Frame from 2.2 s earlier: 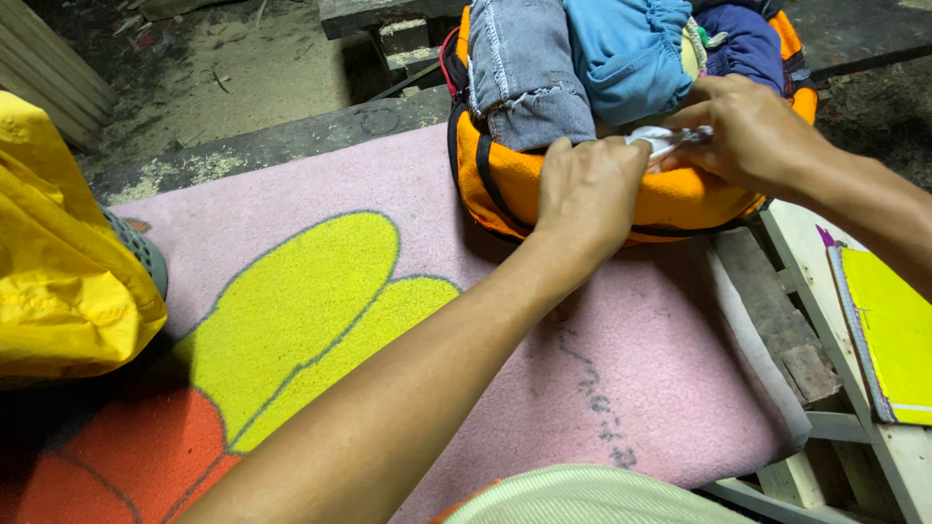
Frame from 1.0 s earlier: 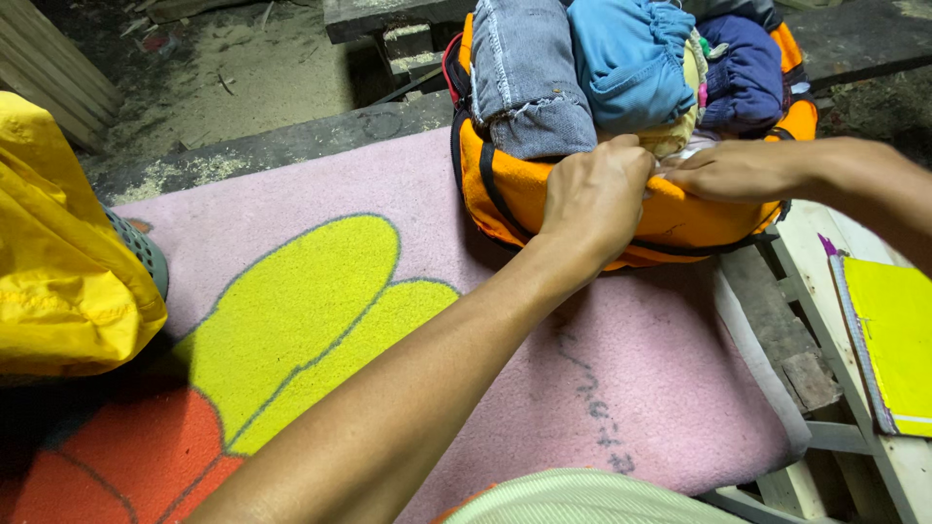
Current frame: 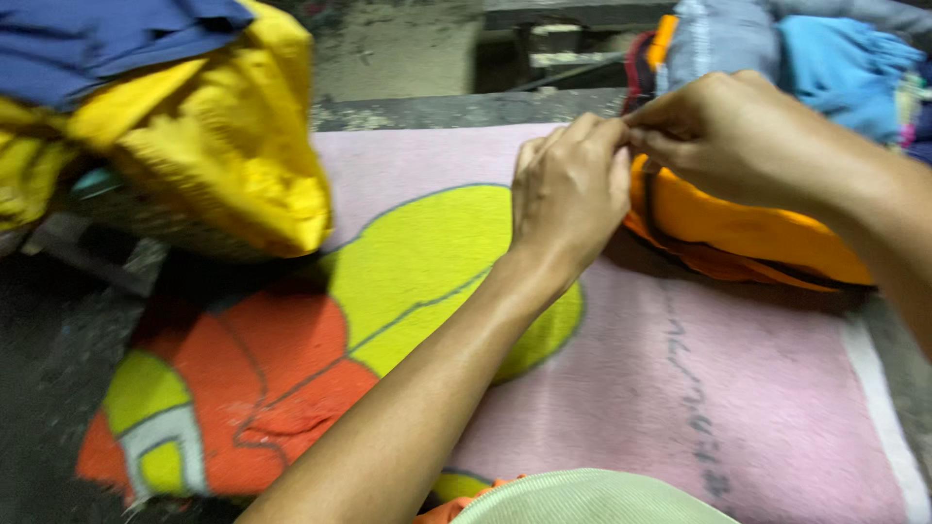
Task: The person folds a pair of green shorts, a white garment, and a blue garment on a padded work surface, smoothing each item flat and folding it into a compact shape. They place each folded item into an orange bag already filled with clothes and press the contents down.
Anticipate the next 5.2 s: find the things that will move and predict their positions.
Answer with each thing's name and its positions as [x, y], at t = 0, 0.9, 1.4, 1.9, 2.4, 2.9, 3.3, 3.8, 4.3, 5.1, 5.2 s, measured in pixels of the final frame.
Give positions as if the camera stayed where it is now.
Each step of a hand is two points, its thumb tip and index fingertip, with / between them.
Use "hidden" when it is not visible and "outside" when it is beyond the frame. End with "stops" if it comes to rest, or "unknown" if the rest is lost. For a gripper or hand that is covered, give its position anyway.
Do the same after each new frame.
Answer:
blue boxer shorts: [102, 41] [96, 48] [183, 103] [468, 330] [538, 253] [465, 316] [409, 323] [443, 377] [474, 285] [491, 270] [492, 269]
left hand: [623, 150]/[621, 136] [262, 216]/[207, 138] [279, 222]/[285, 210] [441, 281]/[414, 228] [471, 250]/[486, 247] [443, 251]/[461, 223] [437, 230]/[430, 234] [553, 300]/[555, 293] [474, 257]/[469, 242] [409, 241]/[447, 242] [403, 236]/[443, 235]
right hand: [635, 145]/[626, 125] [188, 129]/[168, 83] [316, 215]/[307, 192] [481, 205]/[474, 179] [614, 121]/[627, 99] [455, 261]/[472, 241] [495, 223]/[503, 217] [473, 242]/[427, 244] [552, 163]/[522, 163] [624, 242]/[623, 234] [632, 251]/[625, 246]

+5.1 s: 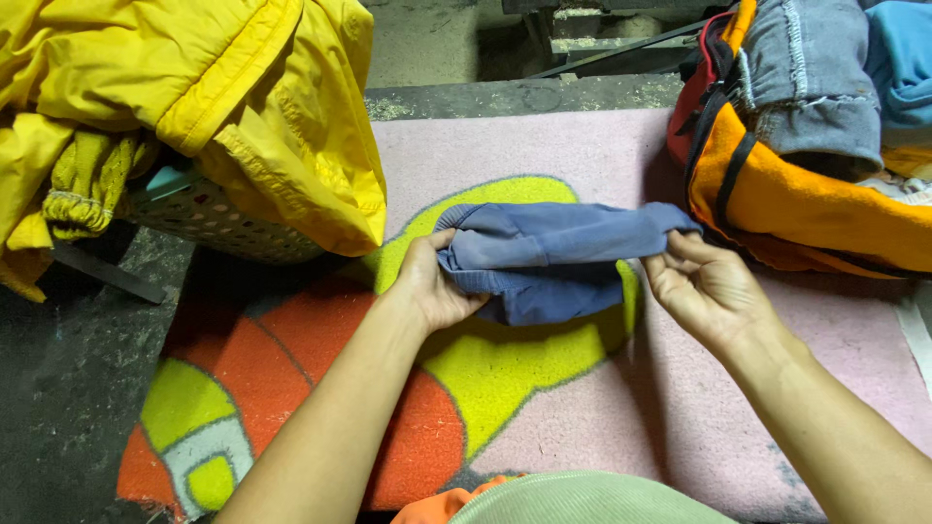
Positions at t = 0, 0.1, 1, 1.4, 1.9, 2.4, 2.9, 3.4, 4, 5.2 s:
blue boxer shorts: [546, 259] [545, 258] [641, 277] [621, 264] [556, 270] [539, 274] [535, 288] [578, 274] [588, 249] [572, 213]
left hand: [452, 231]/[490, 232] [449, 226]/[489, 224] [661, 278]/[684, 265] [568, 254]/[561, 236] [482, 199]/[498, 205] [494, 220]/[487, 208] [482, 282]/[514, 259] [580, 214]/[573, 198] [495, 191]/[503, 168] [472, 145]/[475, 142]
right hand: [679, 228]/[676, 220] [679, 237]/[670, 233] [620, 215]/[589, 211] [622, 225]/[584, 230] [718, 222]/[691, 224] [714, 210]/[695, 201] [571, 323]/[553, 325] [544, 295]/[544, 295] [675, 216]/[699, 202] [709, 162]/[701, 152]

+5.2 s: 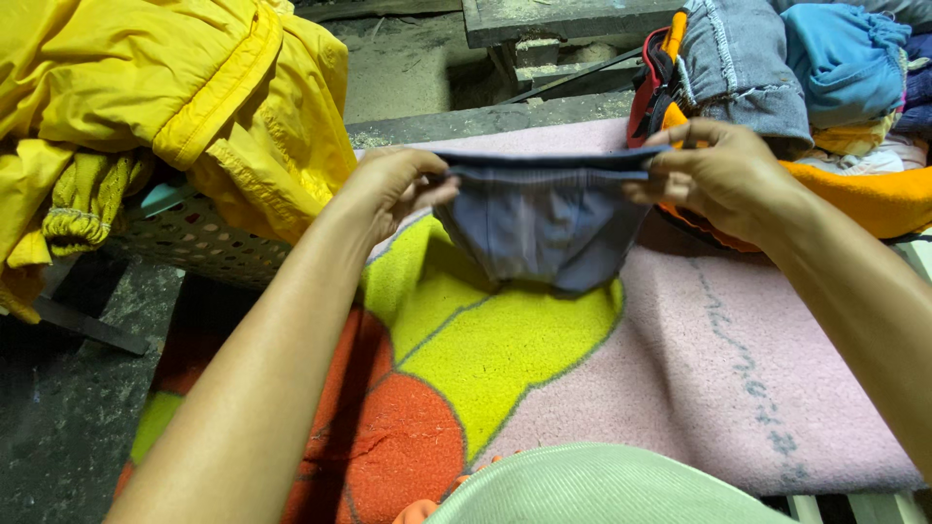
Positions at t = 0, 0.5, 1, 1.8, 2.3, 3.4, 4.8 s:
blue boxer shorts: [542, 215] [529, 255] [526, 270] [536, 277] [590, 301] [606, 287] [597, 273]
left hand: [444, 162]/[446, 159] [469, 350]/[447, 322] [462, 337]/[447, 334] [536, 271]/[540, 256] [573, 247]/[552, 233] [572, 293]/[567, 266] [499, 241]/[489, 231]
right hand: [657, 157]/[649, 150] [635, 314]/[633, 294] [615, 323]/[622, 329] [538, 308]/[548, 258] [600, 235]/[576, 180] [621, 217]/[603, 178] [676, 193]/[679, 175]

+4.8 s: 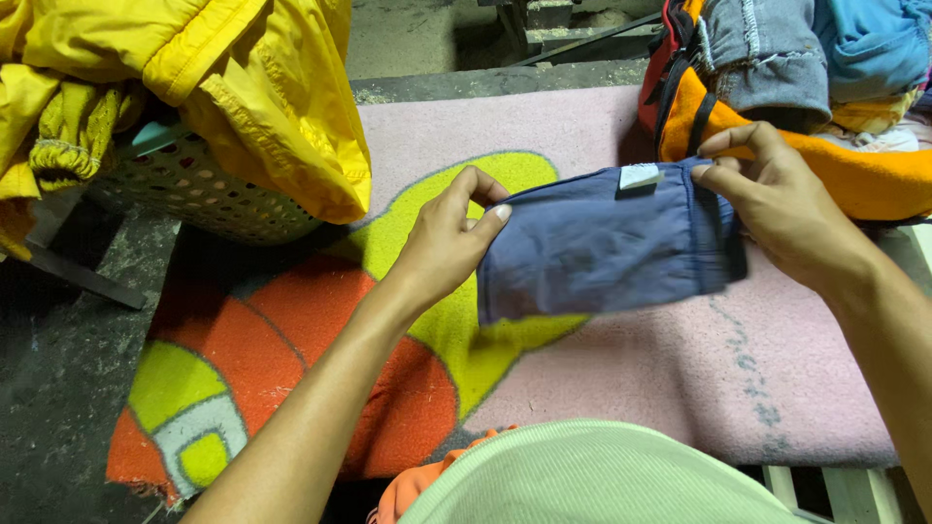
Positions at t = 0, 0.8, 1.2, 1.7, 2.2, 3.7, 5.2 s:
blue boxer shorts: [609, 245] [543, 287] [545, 244] [529, 256] [533, 268] [536, 261] [534, 273]
left hand: [512, 206]/[501, 196] [477, 272]/[451, 268] [472, 251]/[463, 261] [460, 269]/[466, 276] [467, 297]/[453, 288] [479, 308]/[454, 293] [489, 315]/[473, 325]
right hand: [696, 167]/[701, 149] [615, 286]/[625, 304] [630, 204]/[640, 197] [554, 282]/[579, 274] [616, 334]/[590, 309] [560, 368]/[534, 317] [573, 325]/[575, 345]

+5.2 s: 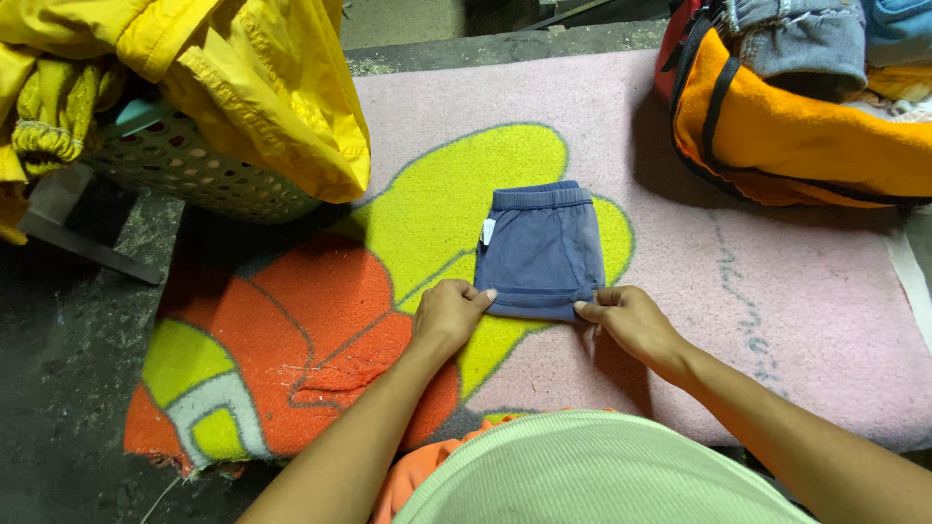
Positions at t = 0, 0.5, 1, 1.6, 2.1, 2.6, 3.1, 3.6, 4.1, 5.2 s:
blue boxer shorts: [540, 252] [544, 247] [539, 247] [545, 247] [544, 240] [550, 266] [544, 257] [548, 268] [549, 274] [551, 243]
left hand: [494, 295]/[478, 306] [542, 314]/[547, 294] [517, 312]/[530, 288] [513, 275]/[509, 271] [515, 294]/[517, 279] [514, 291]/[513, 276] [518, 283]/[516, 277] [518, 295]/[517, 278] [517, 279]/[503, 260] [530, 251]/[540, 238]
right hand: [580, 305]/[583, 326] [574, 295]/[601, 307] [576, 319]/[568, 281] [583, 270]/[588, 255] [577, 300]/[578, 258] [585, 288]/[579, 279] [571, 293]/[570, 263] [575, 298]/[569, 266] [578, 278]/[573, 262] [575, 276]/[564, 237]

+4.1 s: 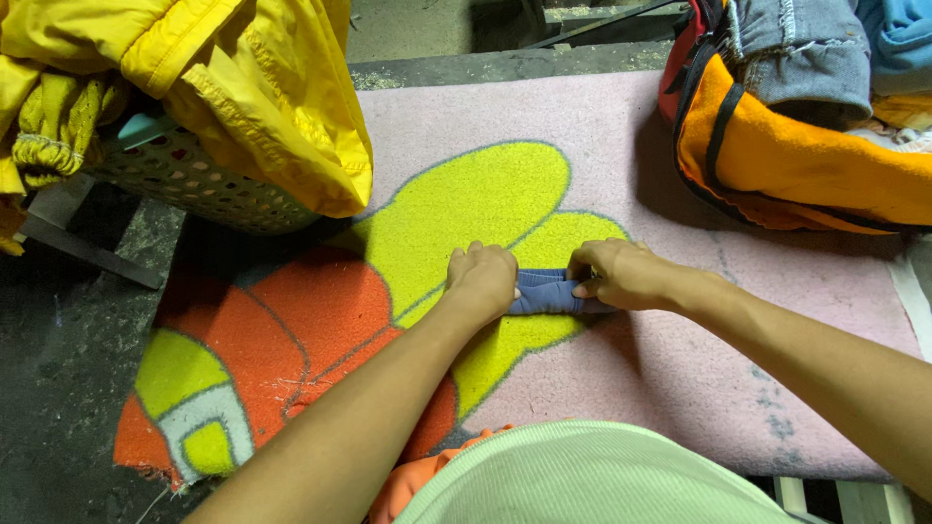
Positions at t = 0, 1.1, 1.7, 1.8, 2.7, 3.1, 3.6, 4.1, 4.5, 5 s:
blue boxer shorts: [548, 291] [551, 261] [545, 255] [546, 254] [536, 259] [538, 260] [560, 249] [580, 241] [579, 235] [577, 229]
left hand: [516, 295]/[502, 276] [529, 267]/[539, 254] [558, 291]/[534, 236] [558, 282]/[533, 236] [500, 265]/[479, 248] [493, 267]/[490, 255] [507, 247]/[522, 250] [546, 215]/[561, 228] [544, 188]/[561, 196] [523, 174]/[555, 185]
right hand: [577, 296]/[572, 279] [574, 295]/[564, 255] [578, 274]/[564, 232] [582, 265]/[565, 231] [595, 270]/[580, 235] [588, 277]/[583, 236] [602, 249]/[592, 228] [626, 220]/[608, 216] [632, 197]/[607, 193] [636, 189]/[631, 161]

